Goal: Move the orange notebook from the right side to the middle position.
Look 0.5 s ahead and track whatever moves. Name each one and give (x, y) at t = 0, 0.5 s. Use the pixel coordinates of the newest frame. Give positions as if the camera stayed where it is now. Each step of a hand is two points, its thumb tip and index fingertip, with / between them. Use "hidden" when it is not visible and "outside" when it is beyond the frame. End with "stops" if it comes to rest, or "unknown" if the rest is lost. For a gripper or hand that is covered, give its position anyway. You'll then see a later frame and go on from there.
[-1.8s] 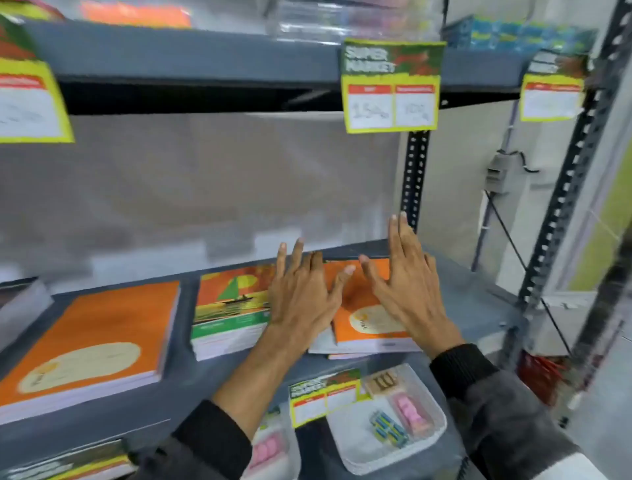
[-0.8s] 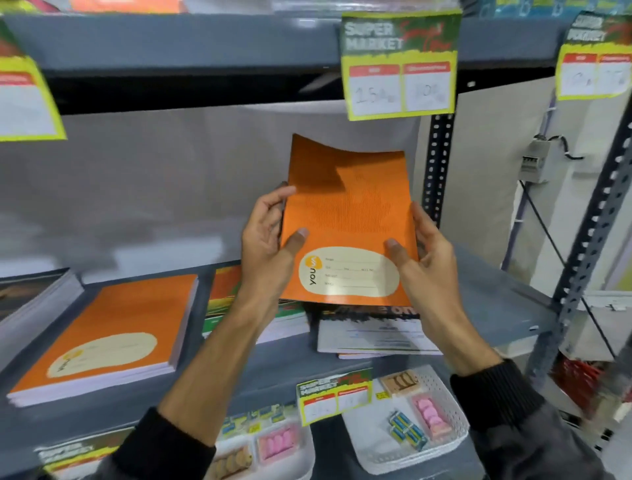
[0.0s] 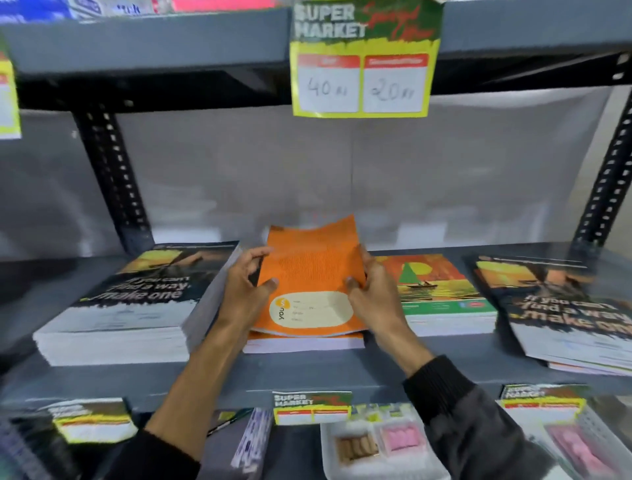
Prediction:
orange notebook: (311, 280) (324, 300)
left hand: (275, 285)/(274, 253) (314, 239)/(301, 213)
right hand: (351, 279)/(355, 244) (359, 246)/(386, 199)

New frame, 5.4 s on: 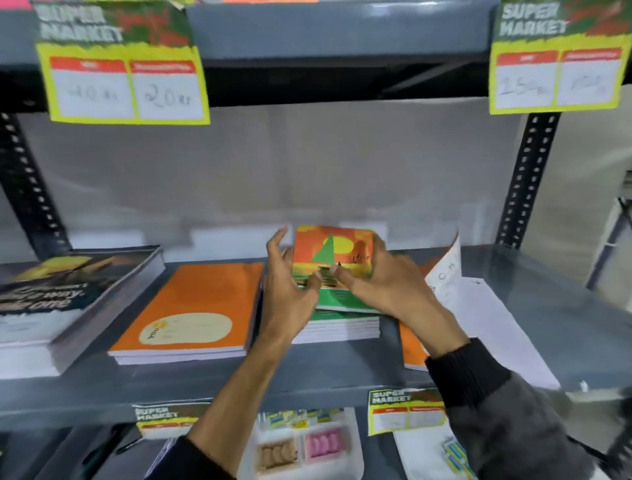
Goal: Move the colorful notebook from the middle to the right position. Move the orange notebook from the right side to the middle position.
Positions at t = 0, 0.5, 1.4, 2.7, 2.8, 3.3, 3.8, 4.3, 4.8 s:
colorful sailboat notebook: (333, 267) (330, 287) stops
orange notebook: (430, 307) (430, 307) (471, 308) (199, 302) (197, 302) (183, 304) stops
left hand: (316, 278)/(291, 231) (340, 274)/(323, 236) (440, 306)/(447, 264) (144, 304)/(158, 283) (147, 300)/(155, 276) (126, 331)/(139, 323) (124, 346)/(126, 328) (120, 346)/(125, 330) (119, 345)/(123, 336)
right hand: (331, 266)/(364, 246) (355, 268)/(385, 245) (489, 321)/(525, 294) (234, 310)/(242, 274) (228, 299)/(243, 273) (214, 342)/(223, 316) (212, 345)/(211, 326) (217, 349)/(215, 324) (220, 348)/(222, 330)

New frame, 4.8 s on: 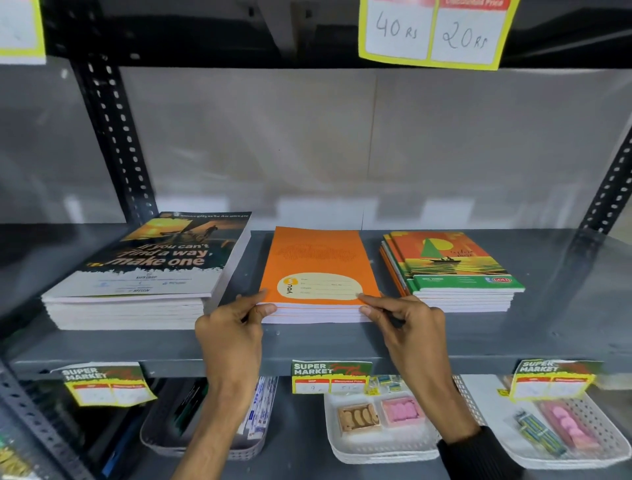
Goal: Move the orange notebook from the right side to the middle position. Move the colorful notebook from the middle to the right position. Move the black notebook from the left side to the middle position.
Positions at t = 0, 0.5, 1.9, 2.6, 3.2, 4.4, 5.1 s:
left hand: (266, 304)/(273, 295) (305, 296)/(280, 262) (421, 296)/(418, 276) (407, 295)/(412, 278) (356, 234)/(321, 169) (82, 274)/(103, 265) (41, 290)/(58, 277)
right hand: (363, 312)/(362, 294) (377, 304)/(385, 267) (498, 289)/(493, 271) (496, 293)/(495, 278) (401, 225)/(452, 162) (158, 285)/(197, 253) (154, 288)/(188, 262)

